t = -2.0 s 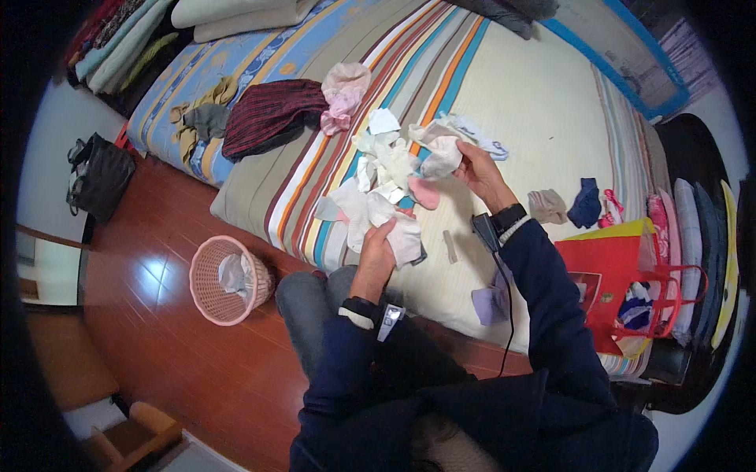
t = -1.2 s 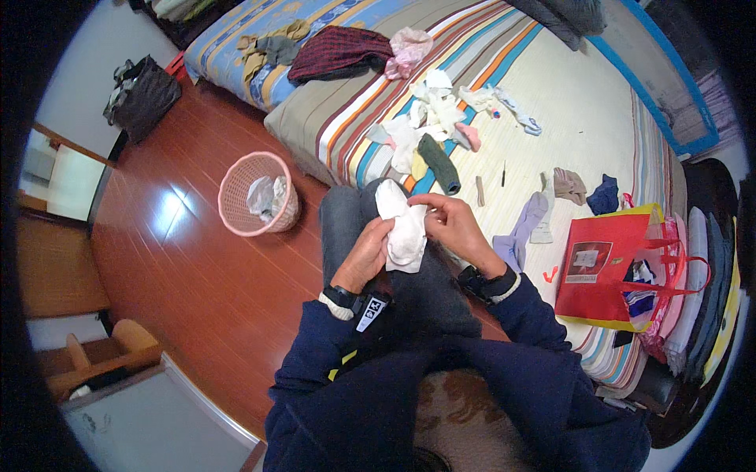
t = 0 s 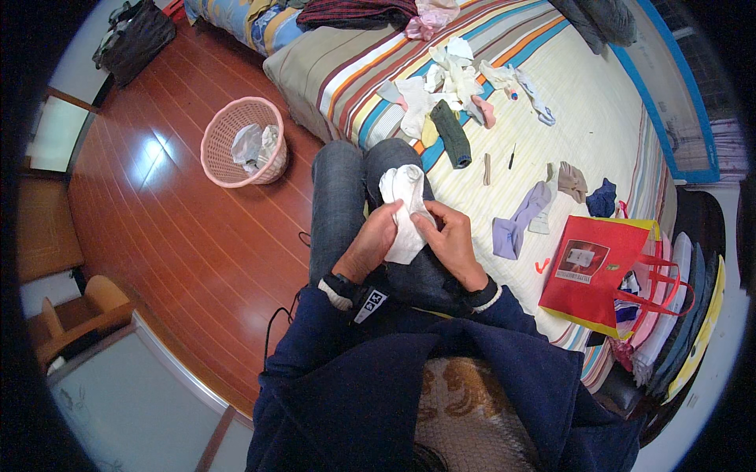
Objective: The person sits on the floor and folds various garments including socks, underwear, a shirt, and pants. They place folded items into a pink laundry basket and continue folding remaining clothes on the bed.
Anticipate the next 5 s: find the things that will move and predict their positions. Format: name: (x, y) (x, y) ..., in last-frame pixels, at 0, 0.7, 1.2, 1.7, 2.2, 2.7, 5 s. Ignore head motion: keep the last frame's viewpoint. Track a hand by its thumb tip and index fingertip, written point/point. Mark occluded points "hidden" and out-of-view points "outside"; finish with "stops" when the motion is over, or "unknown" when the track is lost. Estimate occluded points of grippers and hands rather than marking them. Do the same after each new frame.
white ankle sock: (391, 189) (396, 244) (395, 236) (391, 212) (411, 200) (413, 195) (433, 214)
white ankle sock: (408, 212) (412, 214) (402, 224) (392, 208) (411, 198) (414, 193) (434, 212)
left hand: (404, 211)/(418, 200) (409, 227)/(431, 218) (403, 200)/(417, 208) (399, 192)/(405, 176) (409, 193)/(413, 165) (425, 197)/(424, 170) (439, 194)/(447, 203)
right hand: (417, 215)/(420, 207) (414, 197)/(410, 199) (420, 209)/(413, 196) (419, 213)/(421, 177) (421, 204)/(427, 196) (436, 199)/(433, 185) (455, 204)/(464, 191)

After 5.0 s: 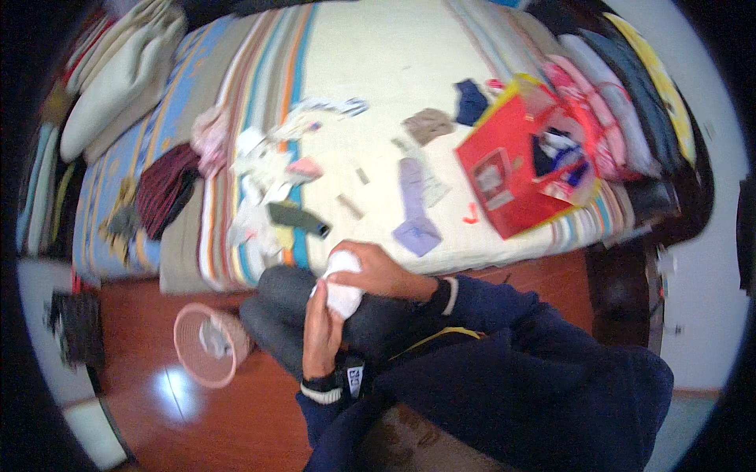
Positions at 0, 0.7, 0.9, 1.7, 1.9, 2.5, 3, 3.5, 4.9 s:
white ankle sock: (343, 286) (608, 154) (576, 183) hidden hidden hidden hidden hidden hidden
white ankle sock: (343, 283) (608, 154) (576, 183) hidden hidden hidden hidden hidden hidden
taupe sock with striped cuff: (428, 125) (428, 125) (428, 125) (400, 115) (369, 154) (349, 213) stops
lavender sock: (413, 209) (413, 209) (413, 209) (413, 209) (413, 209) (413, 206) (325, 273) (295, 297) (307, 303)
left hand: (320, 282)/(336, 277) (354, 272)/(363, 265) (337, 265)/(348, 258) (334, 267)/(351, 255) (330, 267)/(349, 255) (329, 266)/(345, 253) (284, 269)/(300, 253) (237, 330)/(243, 314) (266, 337)/(269, 335)
right hand: (334, 279)/(334, 259) (617, 144)/(619, 145) (615, 176)/(622, 163) (411, 116)/(408, 117) (389, 148)/(381, 148) (409, 191)/(418, 193) (349, 276)/(350, 273) (325, 252)/(326, 257) (421, 168)/(411, 161)

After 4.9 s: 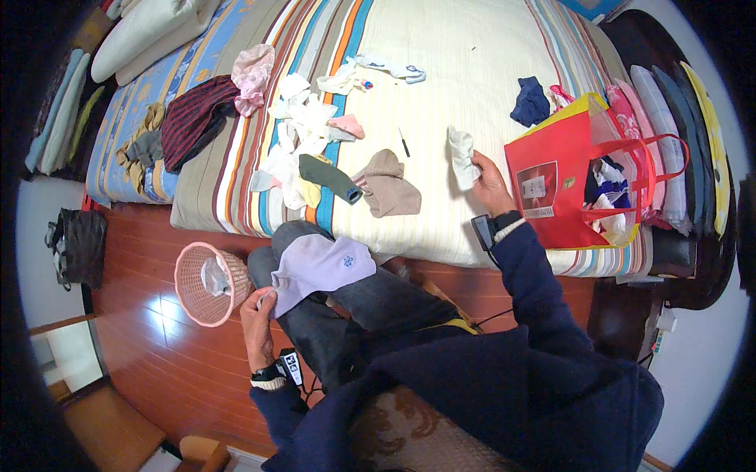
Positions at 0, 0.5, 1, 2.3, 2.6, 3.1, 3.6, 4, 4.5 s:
taupe sock with striped cuff: (386, 185) (386, 185) (386, 185) (325, 266) (326, 275) (237, 285) hidden hidden hidden
lavender sock: (319, 265) (312, 282) (310, 252) (330, 321) (310, 322) (279, 322) (241, 299) (220, 284) (220, 284)
pale green sock: (462, 158) (338, 267) (324, 267) hidden (358, 270) (269, 276) hidden hidden hidden
dark green sock: (330, 177) (330, 177) (330, 177) (330, 177) (330, 174) (378, 135) stops
white ribbed sock: (283, 173) (283, 173) (283, 173) (283, 173) (283, 173) (283, 173) (305, 162) (280, 204) (293, 251)
left hand: (270, 293)/(273, 291) (279, 263)/(295, 247) (280, 291)/(280, 288) (316, 278)/(318, 262) (314, 287)/(314, 266) (226, 292)/(230, 276) (203, 260)/(198, 248) (285, 228)/(283, 219) (288, 258)/(289, 250)
right hand: (468, 156)/(459, 145) (344, 260)/(321, 266) (366, 227)/(366, 228) (335, 291)/(332, 286) (343, 179)/(339, 160) (312, 206)/(298, 186) (321, 143)/(314, 142) (296, 169)/(293, 165) (337, 185)/(338, 180)

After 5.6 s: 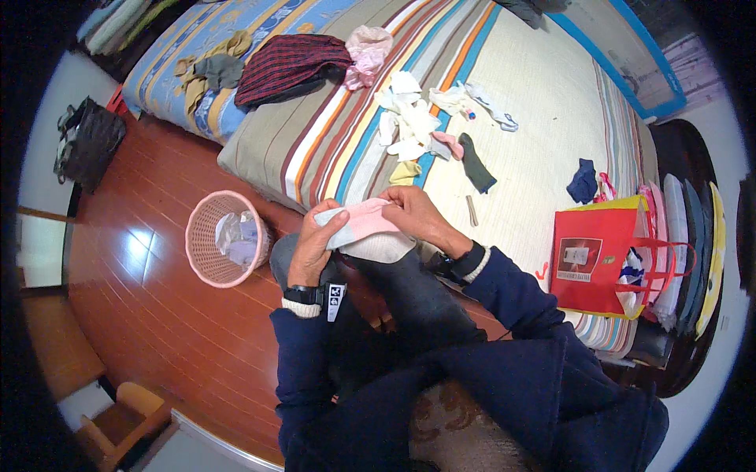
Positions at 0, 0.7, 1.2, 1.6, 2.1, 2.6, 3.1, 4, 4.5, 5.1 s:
white ribbed sock: (380, 247) (357, 227) (366, 229) stops
pink sock with gray cuff: (358, 221) (384, 244) (384, 275) (378, 273) (386, 263) (386, 259) (394, 269) (379, 258) stops
pink sock with gray cuff: (446, 145) (446, 141) (402, 258) (382, 255) (390, 253) (387, 251) (396, 260) (376, 255) (371, 256) (375, 262)
left hand: (347, 212)/(342, 215) (365, 251)/(362, 245) (373, 276)/(378, 264) (363, 264)/(375, 261) (377, 283)/(368, 285) (376, 273)/(353, 252) (397, 261)/(393, 256) (375, 262)/(375, 245) (373, 257)/(360, 250) (373, 269)/(363, 258)
right hand: (383, 212)/(380, 211) (450, 138)/(445, 139) (417, 230)/(407, 249) (391, 242)/(401, 236) (414, 244)/(414, 235) (398, 233)/(408, 229) (405, 247)/(402, 236) (417, 251)/(403, 240) (395, 269)/(393, 250) (396, 270)/(389, 259)

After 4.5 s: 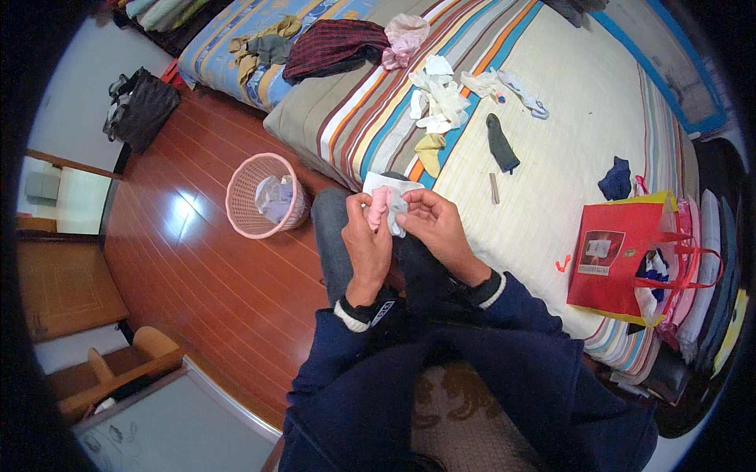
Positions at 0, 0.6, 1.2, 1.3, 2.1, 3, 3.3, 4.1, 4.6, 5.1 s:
pink sock with gray cuff: (385, 210) (384, 215) (386, 217) (388, 217) (405, 214) (424, 226) (453, 237) (637, 271) hidden hidden
pink sock with gray cuff: (383, 209) (384, 215) (386, 217) (388, 217) (405, 214) (424, 226) (453, 237) (637, 271) hidden hidden
left hand: (383, 208)/(371, 200) (380, 218)/(374, 208) (385, 224)/(382, 218) (392, 226)/(385, 215) (384, 206)/(392, 193) (410, 207)/(429, 213) (447, 219)/(453, 237) (438, 207)/(446, 213) (429, 202)/(433, 210) (431, 213)/(437, 218)
right hand: (400, 219)/(401, 202) (401, 221)/(397, 211) (396, 226)/(392, 217) (400, 225)/(395, 217) (430, 205)/(423, 201) (445, 207)/(438, 205) (466, 241)/(473, 231) (674, 302)/(674, 301) (619, 279)/(631, 259) (654, 306)/(664, 299)

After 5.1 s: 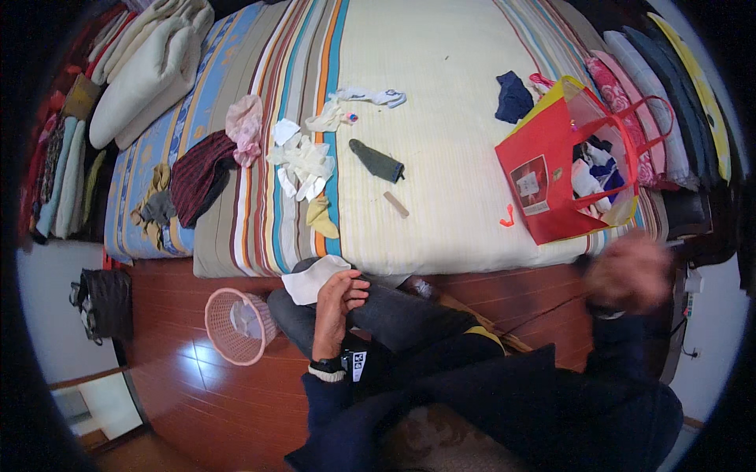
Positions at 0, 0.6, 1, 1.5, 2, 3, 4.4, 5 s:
white ribbed sock: (312, 280) (312, 280) (299, 283) (232, 343) (251, 357) (324, 297) (346, 310) (330, 298)
small cardboard strip: (396, 204) (402, 199) (337, 222) (260, 279) hidden hidden hidden hidden
bunch of thin white socks: (304, 160) (304, 160) (304, 160) (304, 160) (304, 160) (355, 240) (366, 224) (354, 230)
left hand: (347, 276)/(358, 272) (321, 293)/(313, 280) (303, 291)/(300, 290) (236, 358)/(238, 344) (240, 344)/(247, 344) (339, 270)/(313, 245) (349, 273)/(350, 276) (320, 255)/(329, 254)
right hand: (603, 237)/(609, 225) (395, 196)/(391, 203) (341, 221)/(333, 231) (260, 284)/(261, 288) (300, 232)/(288, 218) (354, 214)/(349, 224) (370, 185)/(371, 189) (350, 206)/(348, 203)

